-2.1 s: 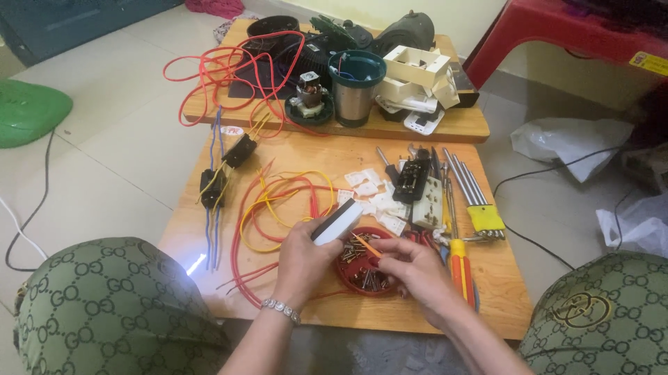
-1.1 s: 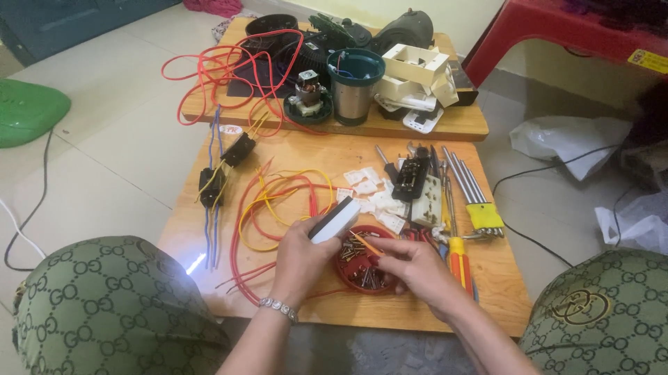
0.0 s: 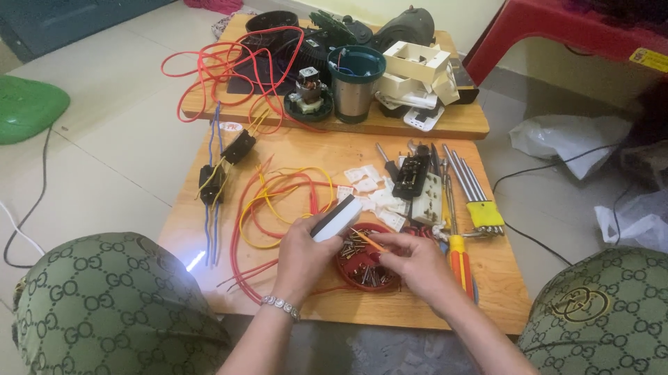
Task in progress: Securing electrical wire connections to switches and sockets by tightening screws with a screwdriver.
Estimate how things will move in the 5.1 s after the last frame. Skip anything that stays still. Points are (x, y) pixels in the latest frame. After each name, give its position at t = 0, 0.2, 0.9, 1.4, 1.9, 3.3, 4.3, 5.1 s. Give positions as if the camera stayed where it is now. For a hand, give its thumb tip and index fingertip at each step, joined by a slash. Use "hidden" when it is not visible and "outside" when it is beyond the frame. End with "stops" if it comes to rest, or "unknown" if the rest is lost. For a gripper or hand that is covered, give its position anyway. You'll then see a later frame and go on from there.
white socket cover: (339, 220) (341, 221) (340, 221) (342, 218) (343, 219) (332, 211) (357, 212) (375, 209)
small orange screwdriver: (379, 248) (383, 249) (376, 248) (385, 247) (383, 234) (393, 233) (388, 261) (403, 257)
left hand: (343, 239)/(325, 219) (339, 241)/(326, 217) (341, 243)/(328, 215) (344, 238)/(329, 218) (345, 241)/(332, 214) (340, 227)/(322, 207) (321, 207)/(334, 203) (309, 207)/(322, 210)
right hand: (381, 260)/(373, 240) (379, 262)/(375, 241) (382, 261)/(368, 242) (383, 256)/(376, 235) (372, 244)/(370, 236) (379, 243)/(377, 242) (366, 222)/(364, 218) (403, 209)/(382, 220)

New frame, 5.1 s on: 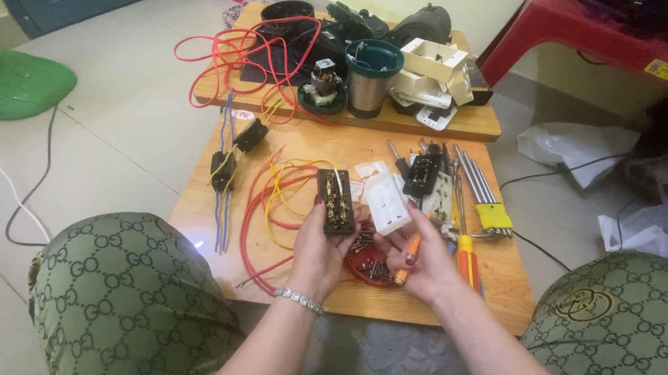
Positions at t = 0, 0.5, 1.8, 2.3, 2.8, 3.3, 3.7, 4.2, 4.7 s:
black socket base with brass terminals: (335, 201) (336, 203) (339, 200) (344, 199) (349, 199) (355, 200) (353, 200) stops
white socket cover: (386, 203) (393, 195) (375, 142) stops
small orange screwdriver: (410, 252) (414, 239) (380, 237) (371, 234) (370, 234) (380, 246) (370, 235) (374, 234) (379, 233)
left hand: (320, 198)/(331, 203) (328, 202)/(331, 203) (330, 201)/(329, 194) (330, 213)/(335, 198) (335, 210)/(339, 201) (339, 214)/(349, 200) (336, 213)/(345, 202) (335, 205)/(346, 198) (337, 208)/(346, 197)
right hand: (413, 205)/(391, 215) (413, 199)/(398, 205) (383, 251)/(377, 224) (385, 246)/(372, 233) (385, 242)/(372, 234) (390, 241)/(370, 239) (383, 247)/(370, 236) (381, 249)/(375, 228) (385, 250)/(377, 228)

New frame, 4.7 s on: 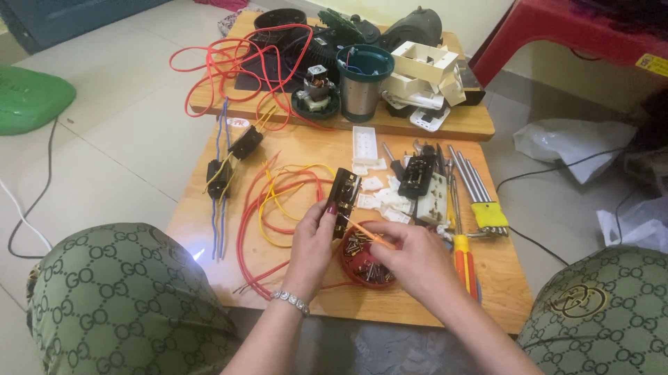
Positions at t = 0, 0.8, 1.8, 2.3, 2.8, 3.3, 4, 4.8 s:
small orange screwdriver: (372, 235) (362, 236) (361, 234) (362, 235) (366, 240) (361, 238) stops
right hand: (377, 253)/(370, 231) (372, 248)/(364, 237) (375, 243)/(363, 242) (372, 239)/(360, 241) (373, 239)/(355, 242) (373, 241)/(359, 249) (368, 238)/(355, 247) (365, 243)/(358, 236)

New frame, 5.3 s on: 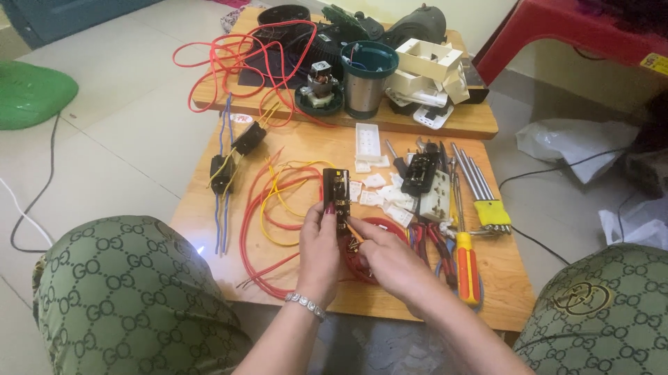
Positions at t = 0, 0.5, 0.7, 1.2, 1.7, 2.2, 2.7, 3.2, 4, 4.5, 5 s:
small orange screwdriver: (360, 240) (360, 246) (365, 252) (359, 242) (355, 245) (362, 247) (357, 236) (353, 238) (354, 248) (352, 231) (356, 230)
left hand: (331, 212)/(339, 202) (329, 214)/(335, 201) (329, 214)/(334, 202) (331, 212)/(336, 201) (328, 216)/(333, 202) (328, 215)/(332, 202) (323, 213)/(329, 200) (328, 211)/(332, 202) (326, 210)/(329, 202) stops
right hand: (364, 262)/(342, 225) (361, 240)/(345, 220) (363, 241)/(345, 221) (362, 237)/(348, 216) (358, 238)/(345, 215) (363, 235)/(350, 215) (364, 237)/(346, 220) (360, 237)/(343, 222) (358, 236)/(344, 217) (359, 238)/(353, 217) (368, 236)/(353, 222)

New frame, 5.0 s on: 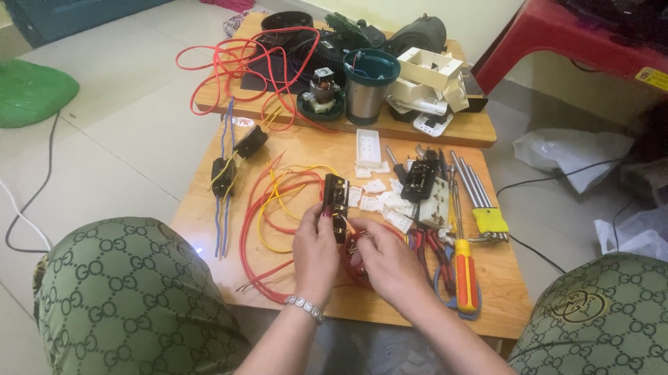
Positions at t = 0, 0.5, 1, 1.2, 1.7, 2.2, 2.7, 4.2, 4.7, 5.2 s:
black socket base with brass terminals: (335, 204) (341, 206) (344, 209) (348, 207) (351, 206) (355, 204) (352, 203) (350, 201) stops
small orange screwdriver: (355, 234) (356, 232) (368, 228) (376, 232) (378, 224) (386, 229) (376, 231) (372, 237) (370, 233) (356, 228)
left hand: (324, 217)/(324, 205) (332, 216)/(335, 210) (333, 221)/(334, 211) (336, 222)/(339, 210) (340, 221)/(343, 210) (343, 225)/(347, 209) (345, 222)/(349, 209) (336, 219)/(341, 206) (334, 219)/(339, 205) (335, 219)/(335, 209)
right hand: (367, 240)/(353, 226) (362, 243)/(356, 219) (367, 238)/(361, 213) (360, 238)/(358, 223) (360, 229)/(358, 228) (360, 218)/(361, 219) (355, 222)/(353, 229) (357, 227)/(348, 237) (353, 229)/(346, 239) (343, 241)/(345, 256)

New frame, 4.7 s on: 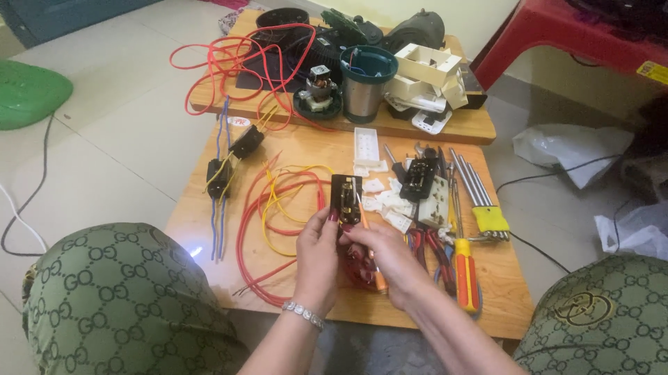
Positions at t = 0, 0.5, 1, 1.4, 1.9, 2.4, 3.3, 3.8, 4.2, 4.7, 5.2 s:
small orange screwdriver: (368, 235) (354, 231) (361, 240) (393, 235) (380, 246) (371, 243) (373, 239) (374, 242) (372, 240) (371, 241) (366, 243)
right hand: (351, 232)/(344, 242) (341, 244)/(344, 259) (352, 253)/(354, 265) (394, 255)/(383, 217) (382, 259)/(372, 238) (381, 256)/(371, 249) (384, 252)/(379, 246) (382, 255)/(377, 243) (379, 251)/(377, 242) (377, 251)/(371, 242) (372, 254)/(361, 243)

